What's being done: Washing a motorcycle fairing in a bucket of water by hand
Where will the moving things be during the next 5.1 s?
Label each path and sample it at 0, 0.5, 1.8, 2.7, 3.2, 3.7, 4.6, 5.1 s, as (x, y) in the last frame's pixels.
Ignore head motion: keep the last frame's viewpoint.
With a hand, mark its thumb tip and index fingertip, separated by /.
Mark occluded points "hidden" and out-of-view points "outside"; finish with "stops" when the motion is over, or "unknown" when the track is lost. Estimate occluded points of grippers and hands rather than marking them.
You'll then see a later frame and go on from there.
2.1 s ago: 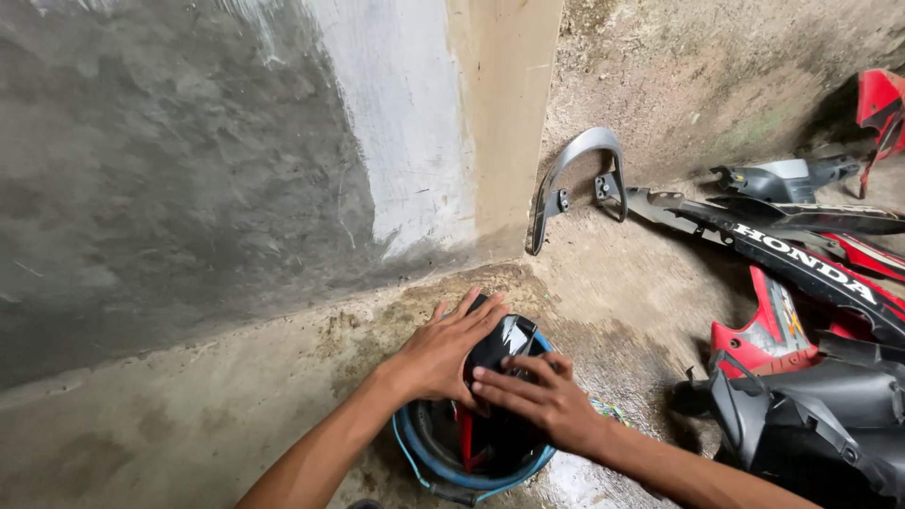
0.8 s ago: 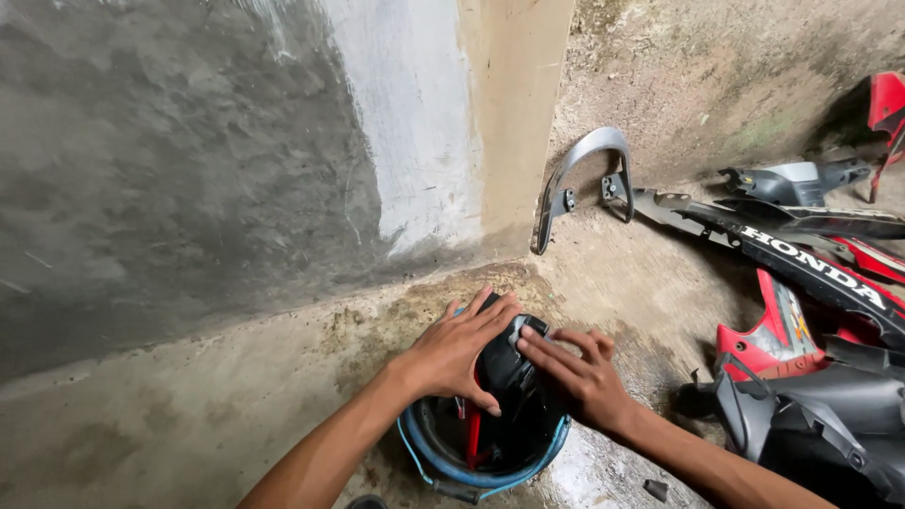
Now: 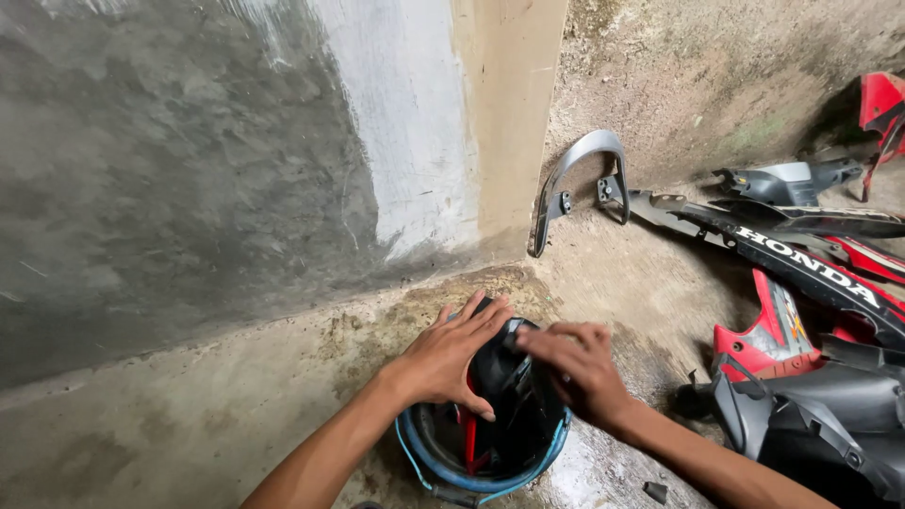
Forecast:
right hand: (534, 362)/(522, 343) (552, 361)/(532, 338) (544, 349)/(534, 326) stops

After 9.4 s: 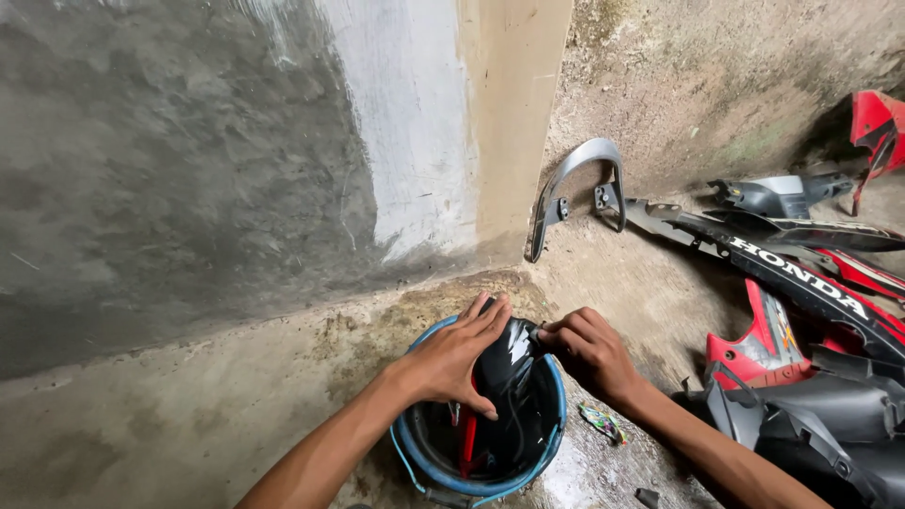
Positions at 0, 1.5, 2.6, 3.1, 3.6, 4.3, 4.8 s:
red and black Honda handlebar fairing: (492, 382) (491, 384) (488, 381) (483, 380) (524, 353) (503, 336) (409, 369)
small dark piece of sandpaper: (539, 336) hidden hidden hidden hidden (656, 290) hidden
left hand: (491, 421)/(510, 308) (490, 422)/(507, 308) (500, 409)/(480, 301) (496, 408)/(477, 302) (566, 348)/(516, 238) (628, 395)/(606, 257) (488, 429)/(504, 328)
right hand: (545, 343)/(541, 337) (530, 358)/(518, 327) (489, 417)/(480, 353) (496, 386)/(482, 350) (578, 298)/(562, 282) (675, 289)/(663, 286) (532, 399)/(529, 399)

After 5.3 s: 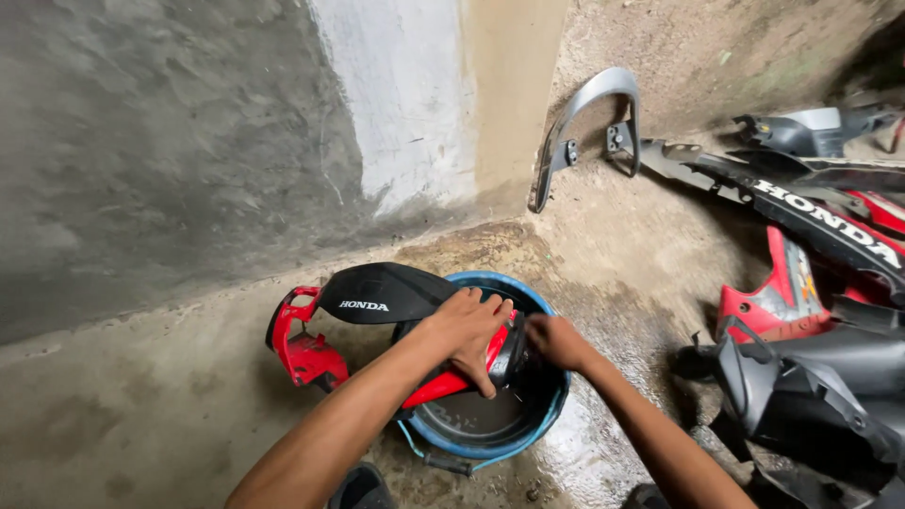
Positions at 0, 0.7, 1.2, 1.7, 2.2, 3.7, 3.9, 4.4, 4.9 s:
red and black Honda handlebar fairing: (403, 332) (444, 343) (433, 341) (458, 335) (452, 342) (449, 350) stops
small dark piece of sandpaper: hidden (551, 342) (558, 341) (581, 357) (576, 359) (559, 373) (545, 395) (558, 374) (554, 383)
left hand: (494, 403)/(511, 300) (534, 410)/(541, 324) (537, 414)/(546, 328) (570, 427)/(571, 354) (501, 404)/(520, 335) (494, 415)/(512, 356) (494, 417)/(513, 360) (497, 419)/(526, 362) (501, 418)/(525, 363)
right hand: (525, 331)/(528, 334) (559, 352)/(551, 338) (569, 342)/(560, 335) (588, 359)/(579, 349) (579, 361)/(573, 353) (565, 395)/(556, 376) (555, 420)/(543, 395) (564, 403)/(557, 378) (561, 405)/(554, 385)

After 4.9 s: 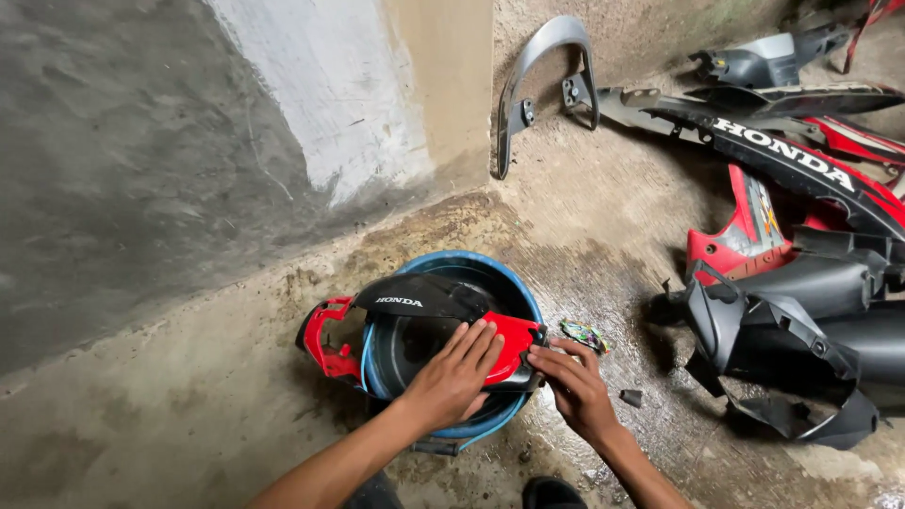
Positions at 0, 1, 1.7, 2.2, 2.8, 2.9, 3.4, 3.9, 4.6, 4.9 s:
small dark piece of sandpaper: (532, 355) (533, 349) (527, 355) (535, 350) (537, 338) (527, 366) (521, 371) (515, 375) (536, 336) (518, 371)
right hand: (542, 376)/(531, 358) (551, 359)/(533, 350) (541, 367)/(527, 358) (552, 363)/(534, 355) (545, 354)/(537, 343) (533, 374)/(528, 367) (527, 383)/(520, 378) (537, 386)/(514, 381) (551, 351)/(535, 343) (541, 375)/(518, 379)

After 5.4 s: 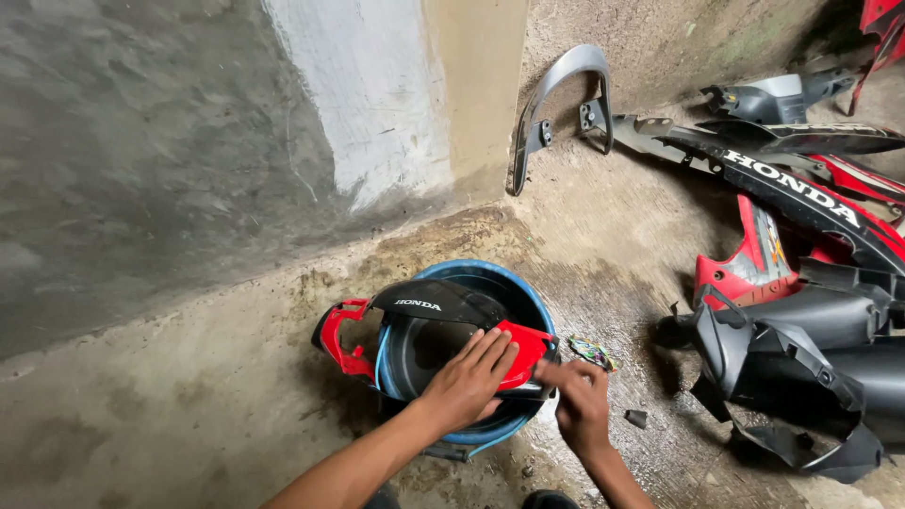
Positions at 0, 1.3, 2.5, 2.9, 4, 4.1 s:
small dark piece of sandpaper: (539, 369) (532, 384) (554, 347) (555, 340) (549, 358) (538, 380)
right hand: (563, 378)/(539, 374) (552, 400)/(534, 388) (562, 373)/(558, 352) (562, 357)/(557, 339) (561, 382)/(548, 363) (555, 401)/(536, 387)

